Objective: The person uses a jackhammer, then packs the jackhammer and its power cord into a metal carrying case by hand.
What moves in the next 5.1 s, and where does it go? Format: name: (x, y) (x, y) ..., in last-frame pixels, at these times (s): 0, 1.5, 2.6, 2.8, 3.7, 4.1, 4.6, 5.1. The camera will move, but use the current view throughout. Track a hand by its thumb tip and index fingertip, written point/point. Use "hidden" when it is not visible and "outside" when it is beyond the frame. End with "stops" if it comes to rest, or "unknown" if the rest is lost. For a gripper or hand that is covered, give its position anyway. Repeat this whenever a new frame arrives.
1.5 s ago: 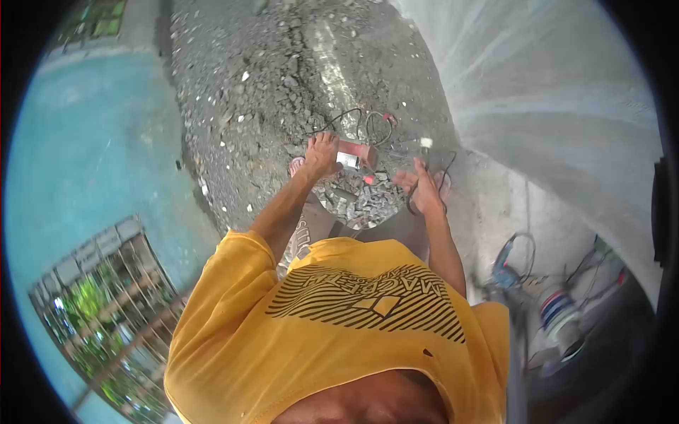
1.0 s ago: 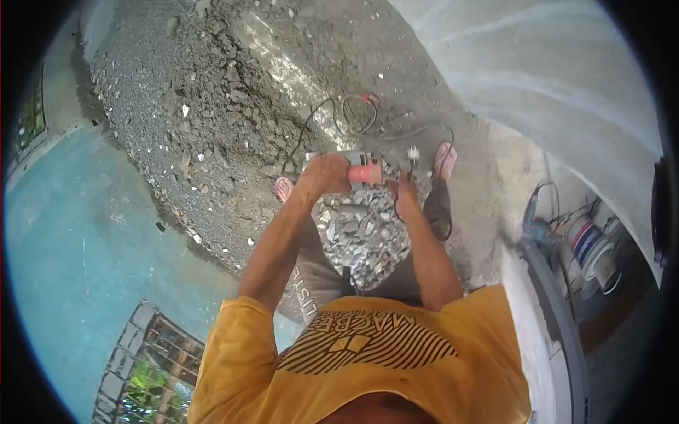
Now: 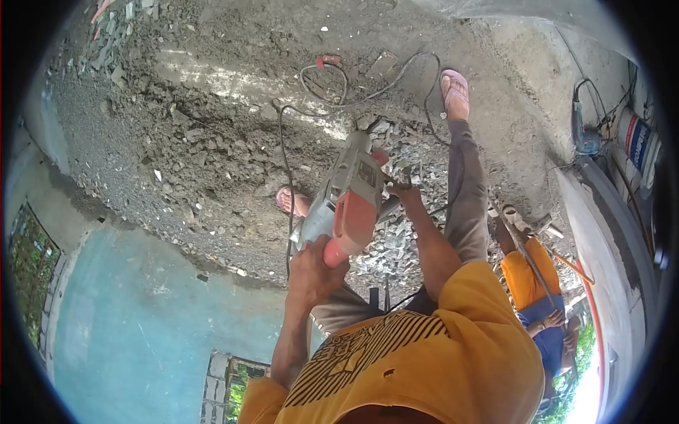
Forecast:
grey jackhammer with red handle: (348, 193) outside hidden hidden hidden hidden hidden hidden
black power cord with plug: (339, 95) (602, 271) hidden hidden hidden hidden hidden hidden
left hand: (344, 256)/(331, 247) outside unknown
right hand: (389, 187)/(392, 191) (548, 336)/(553, 310) unknown

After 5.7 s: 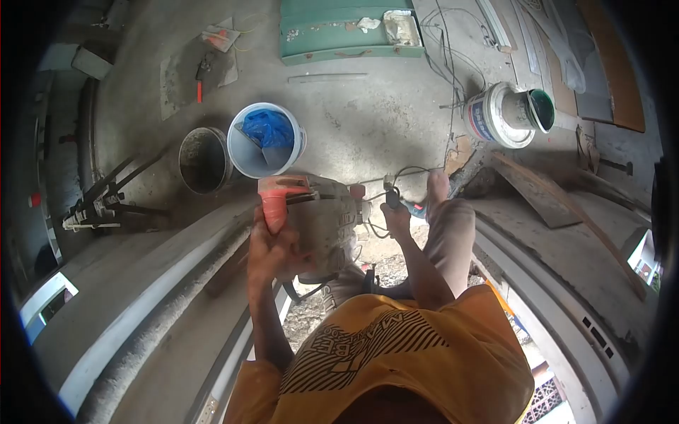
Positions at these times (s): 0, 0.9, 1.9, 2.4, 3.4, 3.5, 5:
grey jackhammer with red handle: (318, 225) (363, 70) (371, 61) (360, 51) (345, 85) (347, 86) (339, 109)
black power cord with plug: (373, 229) (359, 126) (383, 110) (338, 170) stops
left hand: (291, 233)/(283, 210) (358, 35)/(354, 38) (366, 31)/(358, 33) (359, 78)/(343, 73) (389, 130)/(385, 135) (383, 122)/(378, 126) (322, 136)/(312, 143)
right hand: (385, 205)/(389, 210) (396, 107)/(402, 112) (401, 88)/(401, 83) (372, 51)/(375, 39) (338, 56)/(332, 48) (338, 57)/(333, 51) (320, 103)/(320, 100)

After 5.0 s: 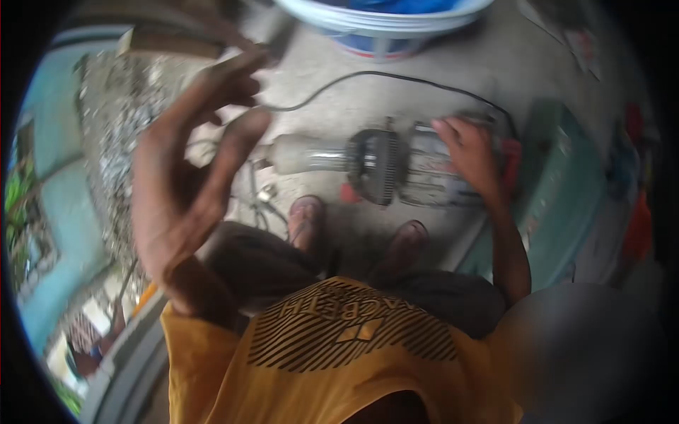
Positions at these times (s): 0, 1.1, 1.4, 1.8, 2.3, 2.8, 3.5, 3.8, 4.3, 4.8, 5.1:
grey jackhammer with red handle: (403, 164) (373, 171) (387, 163) (394, 162) (391, 165) (396, 161) (407, 154) (451, 192) hidden hidden hidden
steel chisel bit: hidden (208, 169) (212, 166) (219, 157) (221, 157) (221, 156) (160, 186) (40, 205) hidden hidden hidden
left hand: (272, 120)/(258, 59) (261, 165)/(260, 164) (239, 167)/(253, 167) (245, 153)/(255, 155) (246, 152)/(253, 156) (240, 149)/(255, 146) (190, 178)/(198, 163) (118, 192)/(118, 107) unknown
right hand: (438, 124)/(444, 127) (291, 166)/(298, 152) (294, 174)/(293, 150) (298, 174)/(287, 130) (301, 175)/(294, 133) (308, 172)/(296, 133) (299, 198)/(277, 137) (426, 247)/(415, 114) unknown

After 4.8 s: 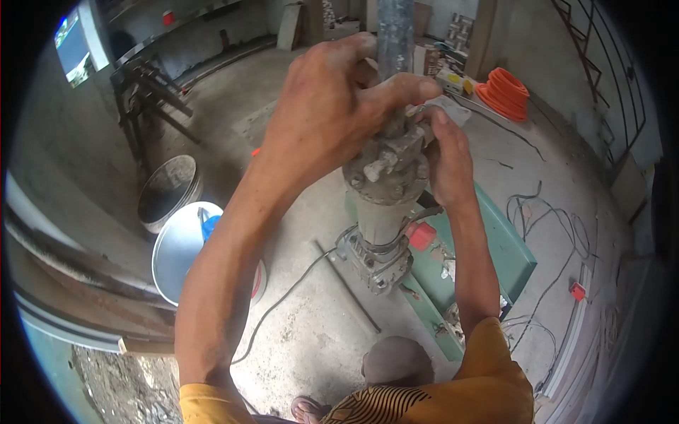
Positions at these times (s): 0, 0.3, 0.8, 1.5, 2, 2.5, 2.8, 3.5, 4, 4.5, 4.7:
grey jackhammer with red handle: (382, 217) (380, 208) (414, 155) (439, 170) (415, 195) (399, 207) (403, 218) (430, 227) (411, 240) (357, 191) (395, 225)
steel chisel bit: (395, 37) (420, 42) (452, 26) (466, 30) (463, 29) (452, 38) (451, 42) (458, 30) (444, 39) stops
left hand: (429, 94)/(392, 77) (433, 87)/(405, 67) (451, 83)/(437, 82) (450, 139)/(428, 132) (449, 134)/(423, 131) (436, 142)/(411, 135) (440, 149)/(416, 146) (426, 124)/(458, 137) (417, 127)/(422, 140) (414, 125)/(420, 145) (425, 137)/(424, 156)
right hand: (441, 108)/(409, 123) (456, 101)/(425, 111) (460, 39)/(442, 50) (429, 71)/(447, 82) (434, 76)/(439, 90) (425, 78)/(429, 88) (425, 84)/(433, 101) (442, 78)/(435, 100) (421, 86)/(425, 103) (419, 85)/(416, 96) (421, 88)/(421, 102)

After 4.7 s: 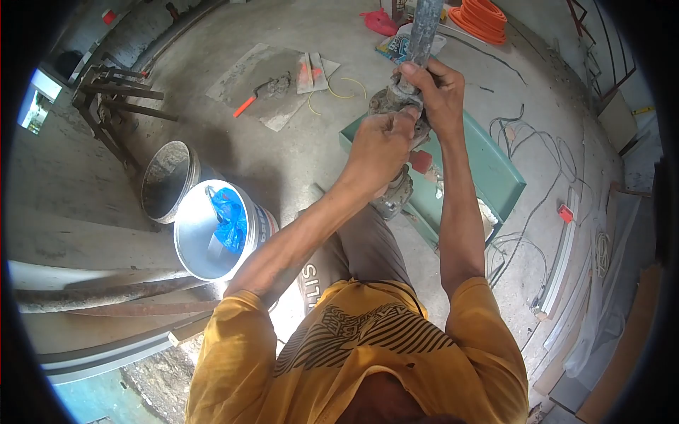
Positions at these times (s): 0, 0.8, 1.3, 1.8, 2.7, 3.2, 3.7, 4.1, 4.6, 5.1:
grey jackhammer with red handle: (395, 185) (412, 176) (418, 159) (408, 156) (359, 157) (371, 166) (401, 163) (423, 161) (412, 162) (379, 175)
steel chisel bit: (424, 30) (417, 36) (426, 4) (460, 24) (318, 228) (334, 253) (329, 258) stops
left hand: (412, 116)/(412, 130) (415, 130)/(401, 121) (443, 44)/(425, 43) unknown
right hand: (404, 68)/(404, 77) (460, 52)/(413, 71) (463, 52)/(415, 72) (466, 55)/(412, 73) (441, 56)/(403, 73) (438, 58)/(410, 69) unknown

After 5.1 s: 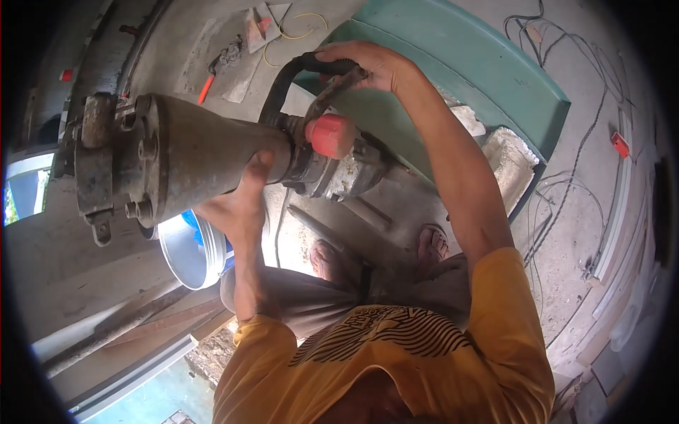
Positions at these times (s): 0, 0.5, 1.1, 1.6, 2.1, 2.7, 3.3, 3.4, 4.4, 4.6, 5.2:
grey jackhammer with red handle: (276, 154) (232, 158) (212, 170) (201, 191) (211, 212) (250, 184) (243, 168) (243, 170) (284, 171) (277, 163) (268, 168)
left hand: (260, 152)/(233, 140) (164, 139)/(167, 138) (165, 155)/(157, 149) (159, 181)/(148, 173) (166, 219)/(153, 186) (154, 185)/(159, 166) (158, 164)/(164, 149) (157, 167)/(163, 152) (297, 174)/(275, 167) (280, 164)/(255, 150) (270, 193)/(254, 172)
right hand: (319, 56)/(320, 61) (281, 83)/(288, 70) (301, 79)/(294, 95) (256, 117)/(265, 115) (272, 208)/(288, 185) (269, 190)/(286, 166) (280, 161)/(301, 142) (286, 161)/(306, 142) (364, 157)/(343, 166) (358, 156)/(351, 158) (359, 151)/(357, 149)

